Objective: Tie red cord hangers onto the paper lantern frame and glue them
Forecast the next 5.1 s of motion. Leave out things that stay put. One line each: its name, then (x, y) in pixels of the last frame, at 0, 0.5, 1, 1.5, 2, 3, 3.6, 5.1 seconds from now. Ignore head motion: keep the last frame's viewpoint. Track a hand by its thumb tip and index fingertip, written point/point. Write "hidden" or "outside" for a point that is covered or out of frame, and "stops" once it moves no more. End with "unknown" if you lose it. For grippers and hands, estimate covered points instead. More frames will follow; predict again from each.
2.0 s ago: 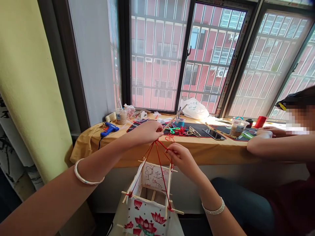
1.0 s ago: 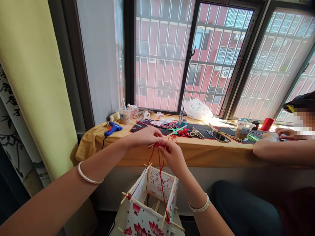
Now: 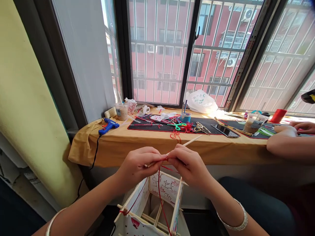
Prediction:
paper lantern with lotus print: (154, 211) (151, 207) (145, 223) (149, 217) (150, 205) (144, 219) (141, 226) (147, 222)
wooden handle stick: (175, 149) (166, 146) (144, 163) (153, 155) (142, 159) (120, 167) (96, 222) (95, 213)
red hanger cords: (160, 165) (162, 167) (155, 185) (154, 166) (148, 151) (131, 163) (119, 194) (124, 206)
left hand: (162, 162)/(170, 160) (159, 171)/(169, 163) (151, 184)/(154, 179) (151, 159)/(151, 161) (148, 145)/(150, 144) (128, 154)/(128, 155) (115, 180)/(113, 191) (129, 203)/(125, 213)
right hand: (169, 158)/(167, 165) (168, 163)/(164, 167) (159, 173)/(155, 178) (156, 155)/(155, 157) (152, 140)/(151, 141) (128, 169)/(130, 172) (125, 193)/(123, 200) (132, 198)/(126, 204)

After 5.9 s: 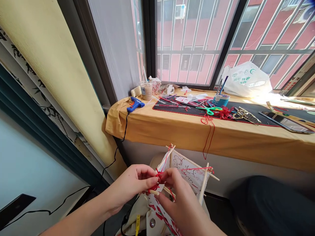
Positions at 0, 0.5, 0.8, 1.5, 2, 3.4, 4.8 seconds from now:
wooden handle stick: (140, 188) (150, 185) (152, 188) (144, 192) (146, 189) (142, 186) (139, 176)
red hanger cords: (158, 178) (161, 180) (162, 178) (164, 174) (166, 176) (169, 180) (165, 181)
left hand: (163, 180)/(159, 184) (164, 179)/(160, 184) (166, 179)/(163, 184) (162, 174)/(163, 173) (168, 174)/(162, 185) (173, 182)/(169, 189) (173, 188)/(171, 190)
right hand: (156, 194)/(159, 182) (161, 188)/(165, 185) (158, 184)/(160, 188) (160, 179)/(162, 181) (164, 183)/(165, 185) (171, 184)/(173, 197) (177, 191)/(178, 199)

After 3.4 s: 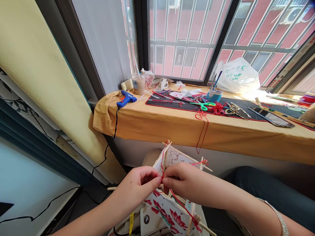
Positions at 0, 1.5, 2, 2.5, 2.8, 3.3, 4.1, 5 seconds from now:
paper lantern with lotus print: (175, 195) (176, 196) (175, 197) (170, 197) (168, 196) (166, 192) (170, 193) (172, 191)
wooden handle stick: (133, 187) (130, 177) (128, 181) (132, 185) (135, 184) (138, 182) (129, 182) (127, 163)
red hanger cords: (162, 178) (159, 180) (161, 180) (159, 179) (160, 175) (162, 170) (159, 172) (162, 169)
left hand: (166, 181)/(163, 188) (167, 187)/(165, 189) (174, 178)/(169, 185) (170, 168)/(163, 183) (168, 170)/(163, 185) (167, 176)/(165, 183) (169, 175)/(164, 179) (157, 168)/(161, 174)
right hand: (165, 183)/(167, 196) (171, 189)/(172, 198) (169, 185)/(173, 192) (161, 178)/(165, 184) (171, 175)/(170, 181) (167, 185)/(162, 188) (160, 172)/(156, 169) (159, 168)/(163, 171)

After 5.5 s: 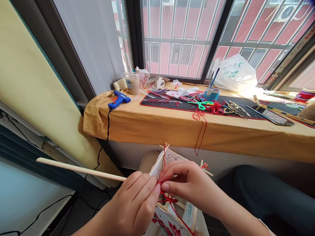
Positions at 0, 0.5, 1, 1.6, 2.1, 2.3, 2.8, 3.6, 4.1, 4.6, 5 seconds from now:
paper lantern with lotus print: (173, 203) (175, 207) (174, 205) (175, 207) (172, 207) (171, 207) (168, 208) (168, 207) (167, 208) (167, 207) (165, 212)
wooden handle stick: (98, 174) (84, 173) (80, 172) (75, 173) (108, 168) (118, 166) (124, 175) (129, 175) (133, 177) (138, 180) (131, 176)
red hanger cords: (163, 191) (164, 199) (161, 189) (161, 188) (158, 177) (156, 172) (152, 168) (151, 168) (154, 168) (158, 170) (152, 161)
left hand: (147, 206)/(161, 194) (152, 212)/(158, 204) (148, 207)/(155, 196) (149, 209)/(155, 196) (150, 183)/(157, 185) (150, 173)/(152, 178) (148, 159)/(147, 172) (155, 153)/(153, 170) (160, 153)/(156, 168) (165, 162)/(156, 179) (156, 151)/(154, 165)
right hand: (157, 186)/(159, 188) (167, 194)/(163, 200) (164, 185)/(162, 186) (160, 182)/(159, 188) (156, 167)/(158, 170) (153, 161)/(156, 163) (155, 157)/(153, 152) (152, 151)/(151, 143) (154, 142)/(151, 135) (161, 129)/(158, 132) (151, 170)/(155, 159)

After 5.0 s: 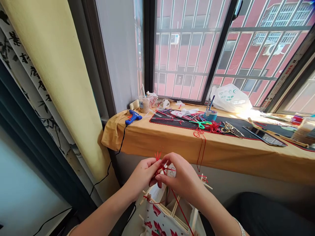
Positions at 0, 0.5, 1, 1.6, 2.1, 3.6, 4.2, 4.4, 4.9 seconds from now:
paper lantern with lotus print: (171, 210) (171, 212) (173, 214) (173, 214) (171, 217) (176, 212) (175, 211) (175, 209) (177, 211)
wooden handle stick: (145, 178) (147, 177) (147, 180) (142, 202) (138, 205) (147, 191) (145, 195) (145, 194) (147, 195)
red hanger cords: (161, 168) (161, 167) (158, 165) (160, 165) (162, 164) (157, 165) (155, 165) (154, 165) (157, 162)
left hand: (165, 159)/(163, 172) (161, 159)/(161, 168) (160, 158)/(161, 165) (163, 158)/(164, 167) (164, 157)/(165, 165) (159, 155)/(158, 165) (155, 149)/(152, 160) (154, 148)/(152, 160) (161, 151)/(159, 160)
right hand: (160, 175)/(164, 166) (164, 170)/(162, 166) (163, 170)/(160, 170) (164, 166)/(164, 170) (168, 164)/(167, 168) (160, 168)/(163, 178) (160, 175)/(162, 185) (159, 177)/(162, 187) (160, 168)/(160, 176)

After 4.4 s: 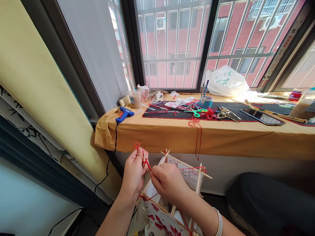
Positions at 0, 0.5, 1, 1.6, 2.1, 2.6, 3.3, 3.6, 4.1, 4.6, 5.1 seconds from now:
paper lantern with lotus print: (171, 203) (173, 205) (173, 204) (174, 208) (172, 205) (172, 208) (173, 214) (172, 214) (173, 214) (173, 211) (174, 217)
wooden handle stick: (138, 193) (140, 195) (139, 192) (143, 193) (138, 186) (125, 185) (132, 185) (133, 184) (143, 188) (143, 187) (144, 193)
red hanger cords: (147, 162) (150, 158) (149, 157) (152, 160) (159, 154) (156, 163) (158, 168) (156, 169) (156, 170) (156, 166) (159, 168)
left hand: (144, 144)/(145, 157) (151, 146)/(151, 156) (150, 148)/(151, 159) (153, 143)/(154, 156) (154, 147)/(155, 145) (148, 161)/(147, 164) (152, 164)/(152, 169) (154, 164)/(155, 161) (154, 161)/(157, 179) (159, 165)/(160, 174) (162, 163)/(158, 174)
right hand: (154, 172)/(157, 182) (154, 163)/(155, 172) (158, 163)/(156, 165) (156, 167)/(161, 178) (164, 149)/(161, 151) (159, 157)/(156, 158) (156, 162)/(156, 161) (155, 165)/(155, 165) (159, 166)/(158, 171) (162, 164)/(158, 166) (165, 160)/(161, 163)

